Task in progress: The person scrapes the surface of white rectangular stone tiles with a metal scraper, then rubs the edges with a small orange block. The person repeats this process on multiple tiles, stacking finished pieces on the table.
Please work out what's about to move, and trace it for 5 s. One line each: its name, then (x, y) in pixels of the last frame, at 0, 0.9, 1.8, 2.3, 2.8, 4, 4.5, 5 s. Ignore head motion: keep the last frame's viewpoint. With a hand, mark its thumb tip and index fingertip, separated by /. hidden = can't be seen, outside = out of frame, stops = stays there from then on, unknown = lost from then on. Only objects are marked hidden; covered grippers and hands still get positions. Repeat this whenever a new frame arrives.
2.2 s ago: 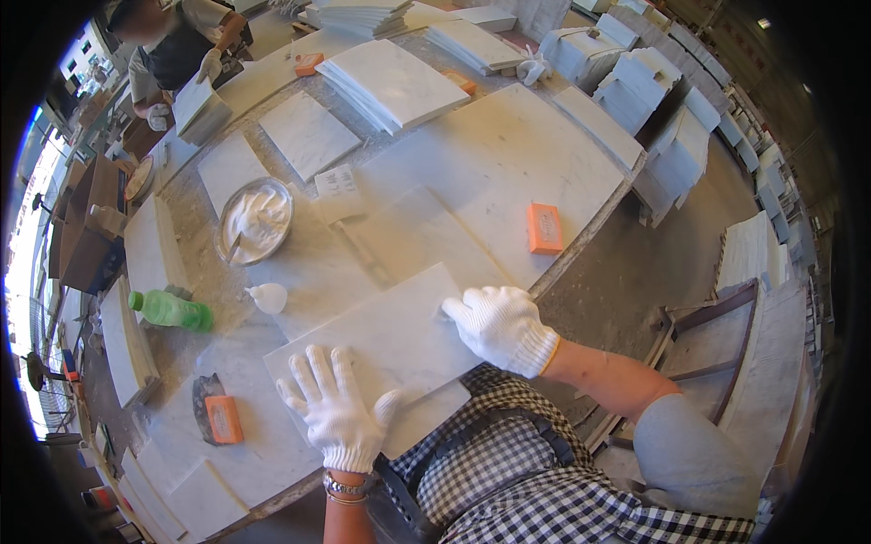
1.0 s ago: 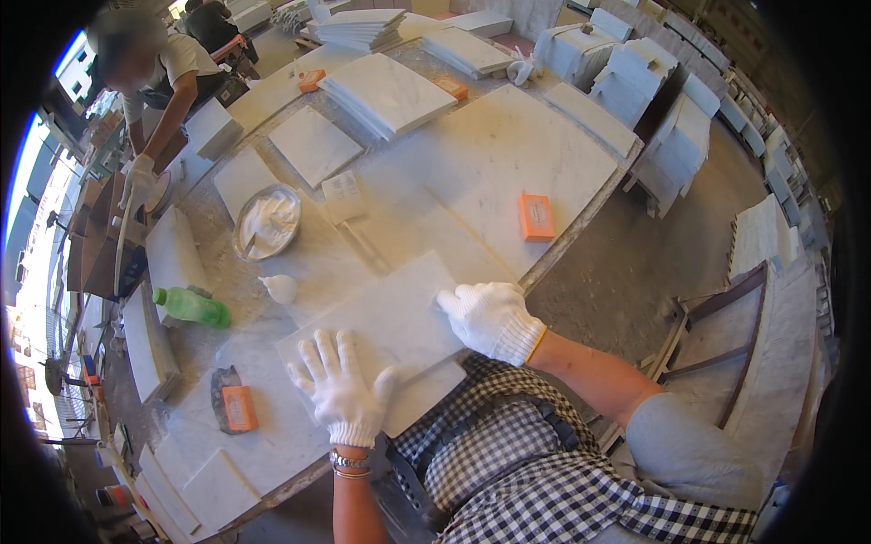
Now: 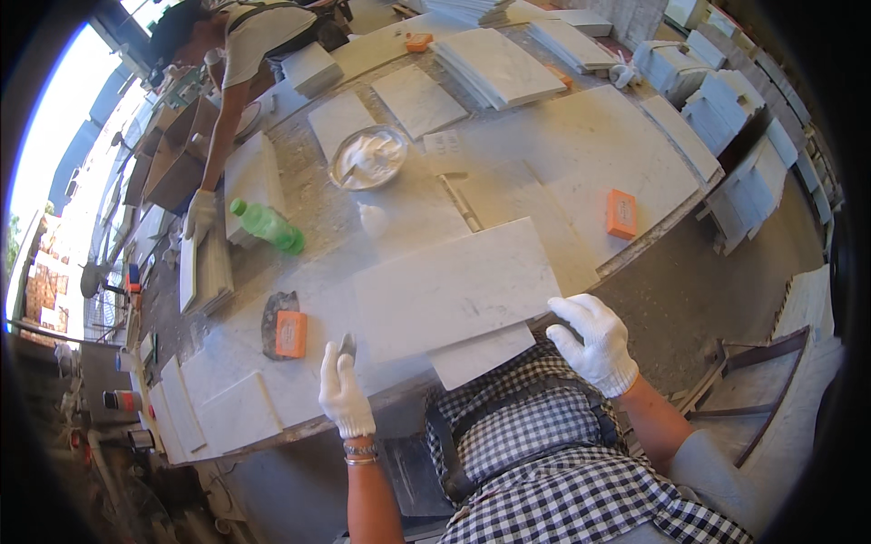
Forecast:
small metal scraper: (347, 348) (343, 330) stops
white rectangular stone tile: (456, 290) (456, 290) (456, 290) (456, 290) (456, 290) (463, 307) stops
small orange block: (621, 214) (621, 214) (607, 197) (531, 136) (521, 138) (521, 138) (521, 138) (501, 138)
left hand: (344, 361)/(330, 347) (358, 391)/(346, 376) (392, 392)/(378, 376) (414, 397)/(399, 381) (427, 396)/(419, 380) (446, 411)/(443, 392) (441, 409)/(437, 392) (453, 403)/(451, 395)
right hand: (551, 331)/(556, 304) (387, 387)/(361, 332) (588, 212)/(607, 201) (515, 148)/(533, 143) (495, 188)/(500, 175) (478, 278)/(499, 270) (511, 194)/(529, 183) (501, 160)/(517, 145)

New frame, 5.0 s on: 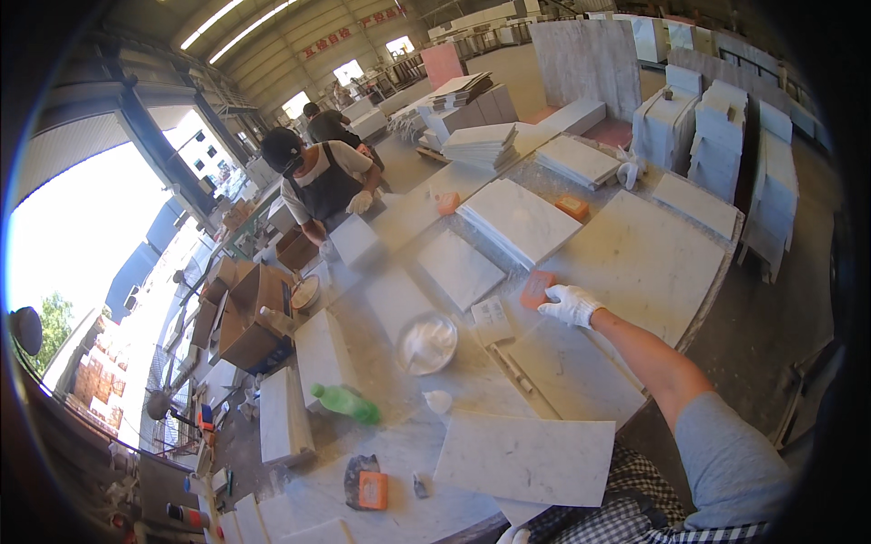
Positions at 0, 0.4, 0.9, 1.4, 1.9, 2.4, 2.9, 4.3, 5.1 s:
white rectangular stone tile: (525, 460) (525, 460) (520, 456) (518, 449) (591, 408) (637, 337) (620, 336) (608, 341) (616, 339)
small orange block: (538, 290) (518, 297) stops
left hand: (524, 532)/(524, 525) (543, 529)/(543, 519) (553, 520)/(550, 500) (551, 480)/(566, 484) (624, 482)/(602, 501) (646, 452)/(630, 430) (652, 419)/(623, 383) (654, 430)/(639, 396) (678, 441)/(665, 412)
right hand: (542, 310)/(554, 287) (545, 388)/(548, 369) (532, 436)/(549, 411) (527, 429)/(551, 418) (625, 392)/(620, 405) (658, 321)/(668, 337) (643, 321)/(651, 332) (655, 340)/(664, 335) (657, 338)/(670, 333)

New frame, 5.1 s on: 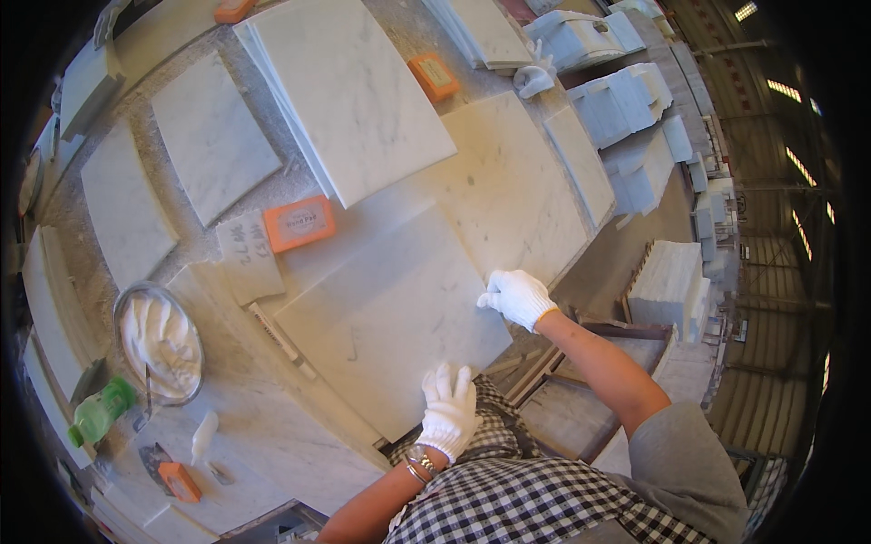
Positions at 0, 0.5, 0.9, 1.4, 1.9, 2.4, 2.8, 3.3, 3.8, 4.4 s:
white rectangular stone tile: (348, 95) (348, 95) (348, 95) (348, 95) (348, 95) (348, 95) (348, 95) (348, 95) (348, 95) (349, 70)
left hand: (479, 419)/(469, 387) (480, 390)/(468, 378) (461, 382)/(451, 382) (460, 355)/(420, 336) (533, 285)/(512, 255) (428, 385)/(386, 412) (514, 347)/(500, 332) (438, 361)/(395, 348) (449, 347)/(390, 334) (450, 352)/(390, 343)
right hand: (478, 303)/(494, 298) (464, 302)/(475, 297) (461, 339)/(450, 307) (502, 239)/(512, 197) (509, 227)/(520, 188) (508, 223)/(517, 186) (508, 250)/(515, 213) (486, 272)/(480, 243) (420, 124)/(419, 114) (419, 117)/(423, 99)

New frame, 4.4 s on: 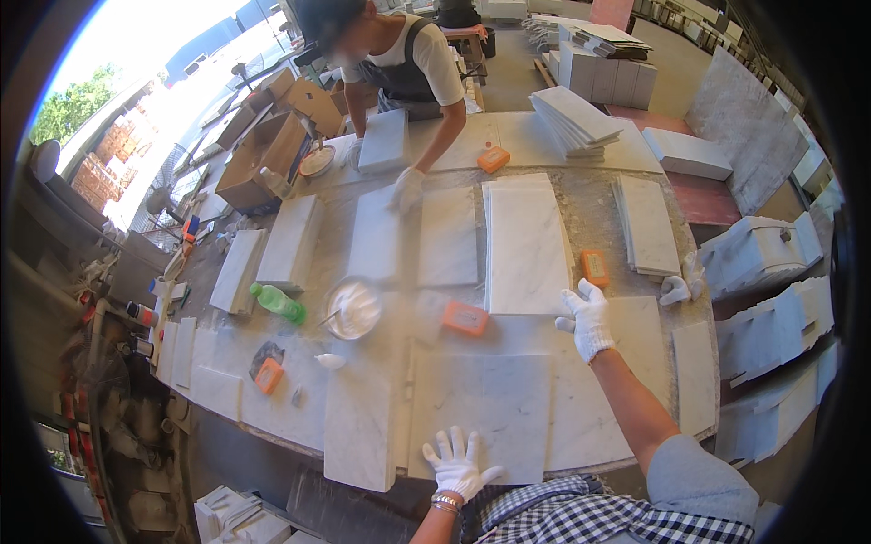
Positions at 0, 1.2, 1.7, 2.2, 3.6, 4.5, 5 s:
white rectangular stone tile: (528, 245) (586, 419) (578, 418) (578, 418) (572, 414) (573, 411) (580, 414)
left hand: (501, 468)/(470, 433) (493, 468)/(463, 431) (496, 466)/(462, 427) (534, 489)/(533, 448) (456, 476)/(428, 450) (462, 478)/(468, 485) (485, 497)/(488, 489)
right hand: (563, 291)/(581, 282) (597, 435)/(597, 426) (585, 425)/(606, 434) (617, 432)/(620, 433) (608, 433)/(620, 424) (593, 462)/(606, 455) (610, 450)/(609, 450)

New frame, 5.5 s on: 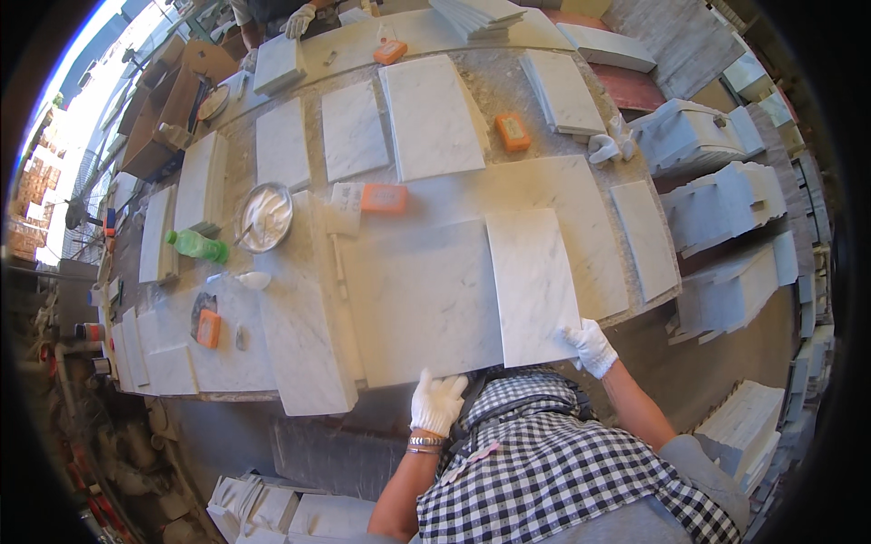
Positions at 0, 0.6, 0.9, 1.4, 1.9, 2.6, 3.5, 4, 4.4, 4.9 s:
white rectangular stone tile: (533, 286) (454, 293) (456, 291) (461, 289) (470, 305) (629, 252) (644, 242) stops
white rectangular stone tile: (433, 117) (433, 117) (433, 117) (433, 117) (433, 117) (433, 117) (431, 114) (439, 94) (529, 200) (484, 292)
left hand: (440, 379)/(449, 372) (427, 364)/(450, 361) (429, 363)/(448, 364) (429, 363)/(447, 367) (465, 379)/(464, 388) (518, 357)/(516, 352) (411, 213)/(415, 214) (399, 147)/(412, 150) (460, 304)/(465, 302) (483, 358)/(490, 381)
right hand: (559, 328)/(554, 332) (482, 339)/(485, 341) (485, 342)/(507, 341) (487, 301)/(500, 304) (487, 281)/(493, 296) (648, 239)/(643, 252) (649, 234)/(650, 243) (639, 280)/(634, 287) (567, 266)/(556, 264) (503, 285)/(498, 282)

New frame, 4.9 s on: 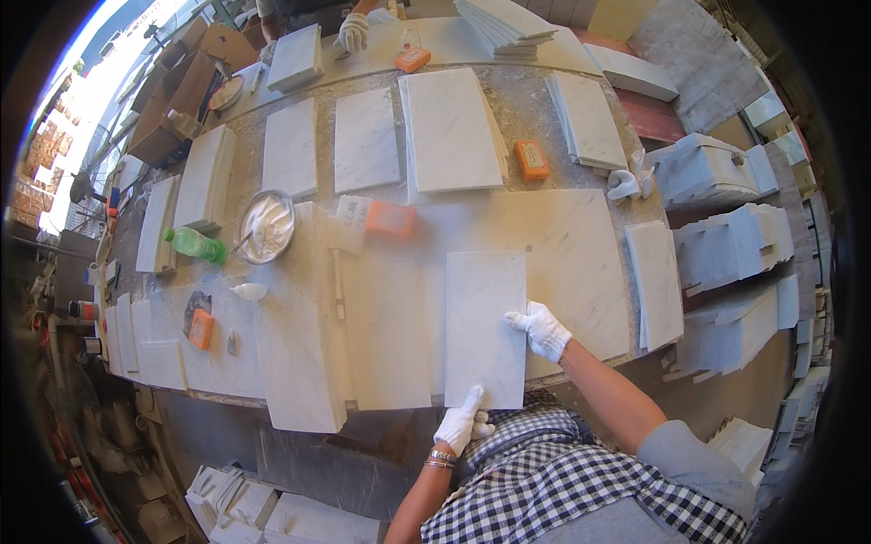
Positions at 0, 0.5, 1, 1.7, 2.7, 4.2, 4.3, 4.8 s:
white rectangular stone tile: (486, 328) (458, 328) (455, 328) (453, 327) (472, 330) (482, 327) (484, 327) (543, 290)
left hand: (477, 388)/(481, 409) (460, 380)/(477, 403) (446, 401)/(450, 407) (408, 402)/(419, 413) (431, 412)/(386, 371) (452, 406)/(425, 361) (450, 407)/(424, 362) (444, 393)/(405, 354)
right hand: (505, 316)/(500, 312) (477, 314)/(505, 321) (490, 313)/(508, 311) (459, 264)/(473, 233) (467, 350)/(470, 311) (506, 366)/(510, 364) (503, 353)/(503, 356) (548, 310)/(541, 318)

